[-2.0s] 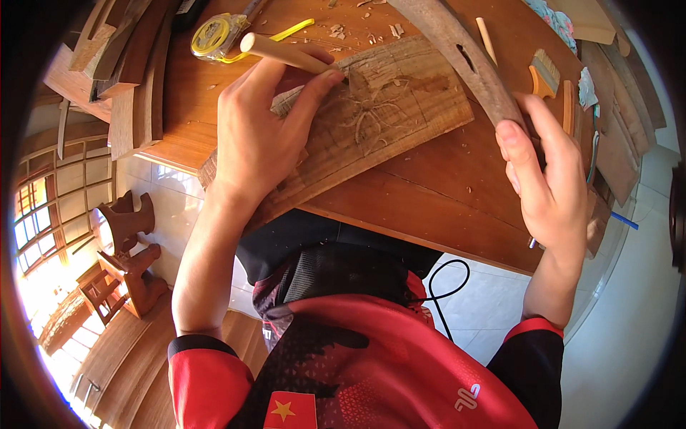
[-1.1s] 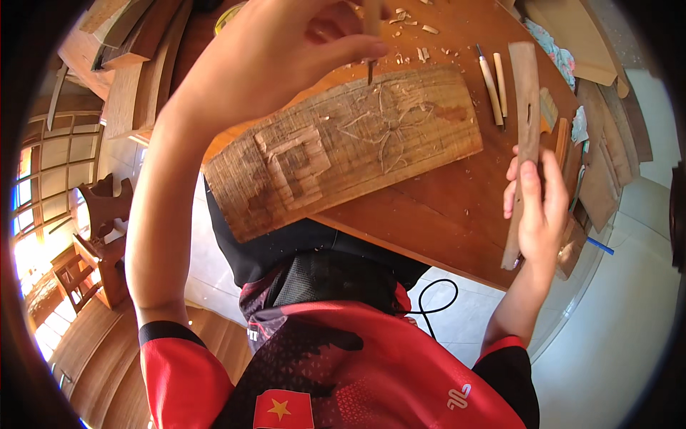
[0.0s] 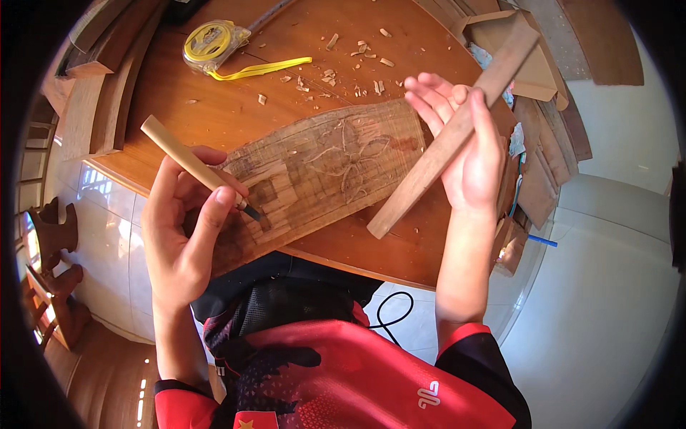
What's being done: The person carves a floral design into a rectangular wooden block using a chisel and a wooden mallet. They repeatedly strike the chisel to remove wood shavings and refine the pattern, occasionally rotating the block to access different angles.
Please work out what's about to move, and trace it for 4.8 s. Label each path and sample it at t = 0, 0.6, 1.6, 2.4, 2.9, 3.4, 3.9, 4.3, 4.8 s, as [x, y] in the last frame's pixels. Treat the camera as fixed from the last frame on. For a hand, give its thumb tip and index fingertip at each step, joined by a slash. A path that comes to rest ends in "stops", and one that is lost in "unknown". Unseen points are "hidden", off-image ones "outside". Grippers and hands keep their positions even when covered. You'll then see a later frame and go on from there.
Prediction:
wood-handled flat chisel: [199, 169] [178, 142] [191, 153] [246, 102] [250, 102] [253, 96] [258, 94] stops
long wooden mallet stick: [456, 131] [449, 169] [479, 166] [463, 177] [461, 178] [457, 174] stops
left hand: [225, 186]/[219, 155] [205, 155]/[194, 121] [216, 163]/[204, 126] [279, 113]/[249, 69] [285, 114]/[247, 64] [282, 110]/[262, 61] [285, 116]/[267, 61] stops
right hand: [479, 91]/[444, 93] [443, 179]/[403, 188] [496, 143]/[472, 161] [487, 152]/[468, 166] [487, 150]/[466, 162] [481, 144]/[461, 156] stops

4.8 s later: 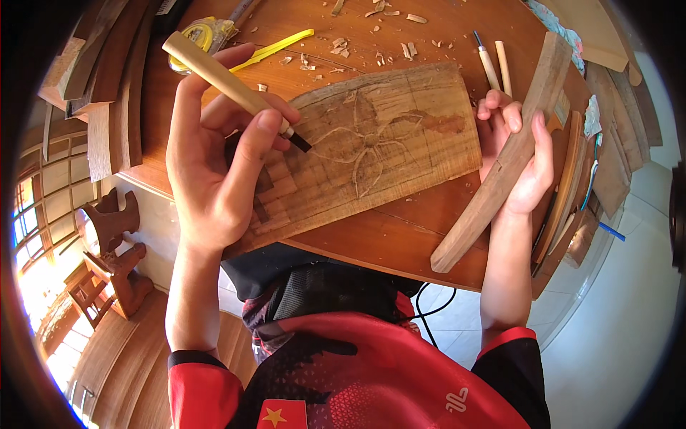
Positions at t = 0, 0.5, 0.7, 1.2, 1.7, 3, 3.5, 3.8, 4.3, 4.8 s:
wood-handled flat chisel: [236, 91] [239, 89] [225, 87] [229, 88] [243, 77] [185, 164] [255, 66] [148, 111] [138, 233] [172, 99]
long wooden mallet stick: [514, 156] [513, 156] [513, 155] [513, 155] [512, 156] [512, 155] [512, 157] [514, 156] [523, 170] [530, 258]
carved rectangular wooden block: [345, 148] [345, 148] [345, 148] [345, 148] [345, 148] [345, 148] [345, 148] [329, 158] [330, 155] [336, 175]
left hand: [267, 107]/[243, 48] [270, 110]/[245, 47] [259, 102]/[232, 42] [257, 106]/[243, 59] [270, 103]/[260, 77] [213, 172]/[209, 150] [240, 59]/[269, 62] [140, 126]/[167, 95] [139, 259]/[149, 218] [173, 118]/[193, 83]
right hand: [543, 115]/[518, 132] [544, 115]/[518, 132] [543, 115]/[517, 132] [543, 115]/[515, 132] [539, 114]/[514, 132] [538, 114]/[515, 132] [539, 112]/[517, 129] [540, 117]/[514, 137] [536, 149]/[506, 172] [536, 252]/[507, 269]

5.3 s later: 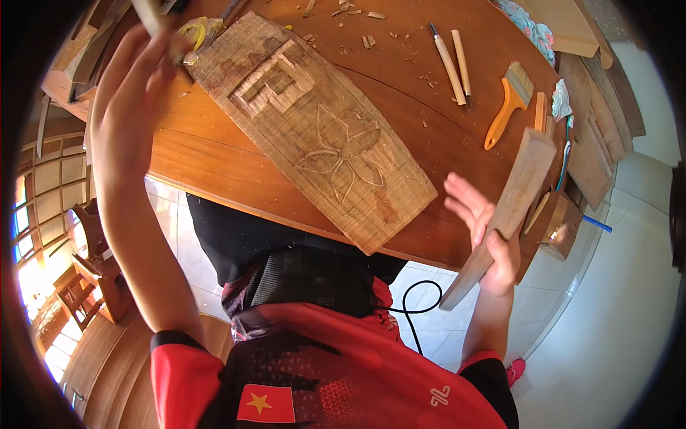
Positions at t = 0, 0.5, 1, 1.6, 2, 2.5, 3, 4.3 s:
wood-handled flat chisel: [159, 27] [216, 111] [306, 12] [358, 73] [358, 87] [360, 89] [341, 90] [342, 91]
long wooden mallet stick: [506, 220] [395, 93] [434, 158] [461, 184] [460, 192] [471, 170] [472, 166] [500, 148]
carved rectangular wooden block: [311, 129] [315, 124] [292, 127] [285, 117] [279, 137] stops
left hand: [164, 37]/[180, 23] [219, 131]/[237, 102] [305, 22]/[327, 18] [334, 96]/[346, 80] [340, 112]/[340, 94] [343, 111]/[344, 95] [338, 104]/[349, 91] [330, 102]/[339, 89]
right hand: [491, 231]/[476, 240] [358, 76]/[366, 101] [431, 118]/[409, 149] [453, 178]/[432, 197] [459, 197]/[446, 188] [471, 178]/[459, 135] [479, 171]/[461, 134] [507, 124]/[478, 101]

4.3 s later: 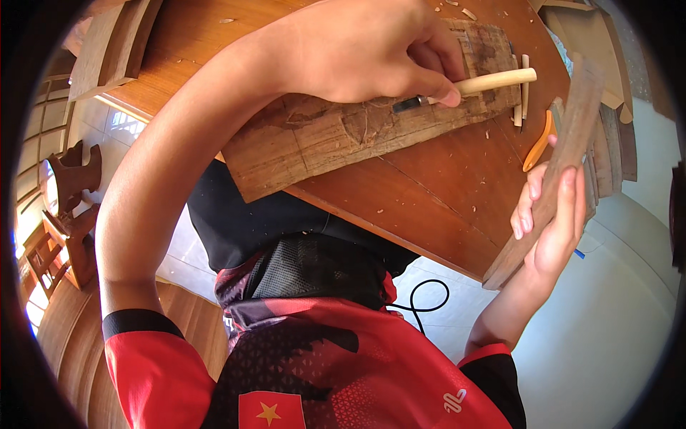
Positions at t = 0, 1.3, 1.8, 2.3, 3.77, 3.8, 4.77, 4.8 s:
wood-handled flat chisel: [465, 88] [457, 96] [458, 97] [454, 97] [448, 99] [446, 99] [439, 105] [440, 105]
long wooden mallet stick: [555, 182] [537, 177] [545, 190] [520, 182] [537, 189] [512, 184] [533, 202] [535, 203]
left hand: [458, 96]/[453, 82] [451, 104]/[456, 88] [449, 106]/[455, 90] [442, 107]/[450, 94] [428, 109]/[434, 98] [427, 109]/[433, 99] [415, 114]/[429, 98] [413, 115]/[428, 99]
right hand: [570, 167]/[544, 134] [556, 172]/[529, 143] [558, 174]/[531, 145] [551, 181]/[524, 152] [553, 183]/[526, 155] [544, 183]/[517, 157] [553, 192]/[523, 162] [543, 188]/[514, 161]

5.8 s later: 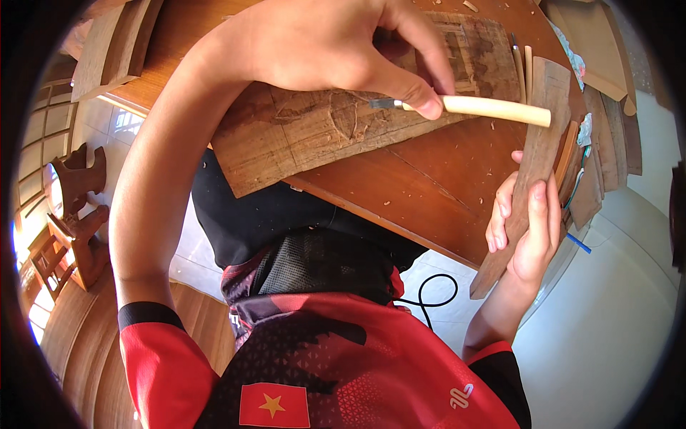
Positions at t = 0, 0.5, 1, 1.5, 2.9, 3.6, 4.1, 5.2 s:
wood-handled flat chisel: [461, 105] [461, 100] [459, 103] [460, 106] [451, 106] [446, 105] [438, 103] [428, 106]
long wooden mallet stick: [531, 180] [532, 175] [532, 172] [527, 182] [544, 207] [542, 197] [514, 186] [514, 185]
left hand: [432, 114]/[452, 99] [436, 111]/[452, 97] [435, 110]/[455, 102] [435, 116]/[457, 107] [433, 112]/[448, 108] [432, 112]/[447, 102] [421, 104]/[442, 96] [411, 106]/[425, 99]
right hand: [545, 179]/[516, 149] [545, 177]/[514, 146] [545, 177]/[511, 153] [542, 192]/[508, 159] [556, 215]/[525, 182] [554, 194]/[525, 164] [545, 184]/[513, 158] [533, 180]/[498, 156]

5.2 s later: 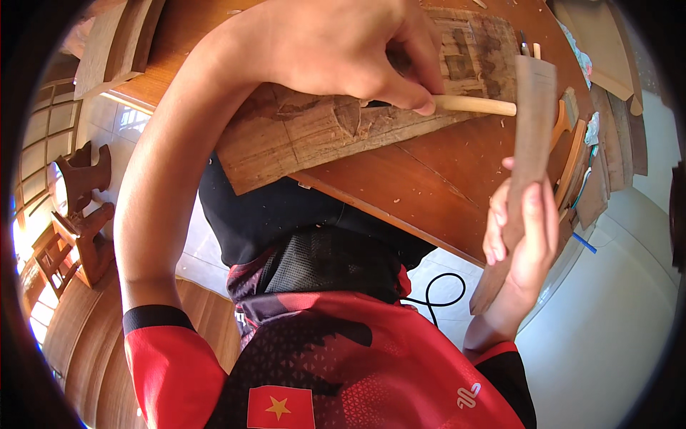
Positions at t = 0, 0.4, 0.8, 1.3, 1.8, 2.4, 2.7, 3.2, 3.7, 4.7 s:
wood-handled flat chisel: [442, 103] [440, 101] [457, 64] [421, 28] [458, 53] [466, 73] [457, 74] [452, 82] [454, 74] [455, 53]
long wooden mallet stick: [525, 184] [519, 183] [533, 178] [525, 173] [525, 178] [559, 173] [539, 174] [542, 175] [538, 176] [525, 175]
left hand: [426, 102]/[439, 96] [422, 101]/[437, 92] [429, 90]/[431, 70] [396, 64]/[395, 47] [429, 84]/[440, 62] [437, 89]/[451, 79] [450, 81]/[451, 78] [463, 79]/[470, 82] [426, 86]/[428, 68] [419, 74]/[429, 59]
right hand: [544, 180]/[509, 155] [541, 175]/[505, 153] [549, 180]/[513, 155] [539, 176]/[503, 156] [536, 183]/[505, 158] [575, 185]/[539, 153] [558, 183]/[525, 155] [554, 183]/[520, 154] [546, 181]/[516, 156] [537, 181]/[505, 154]

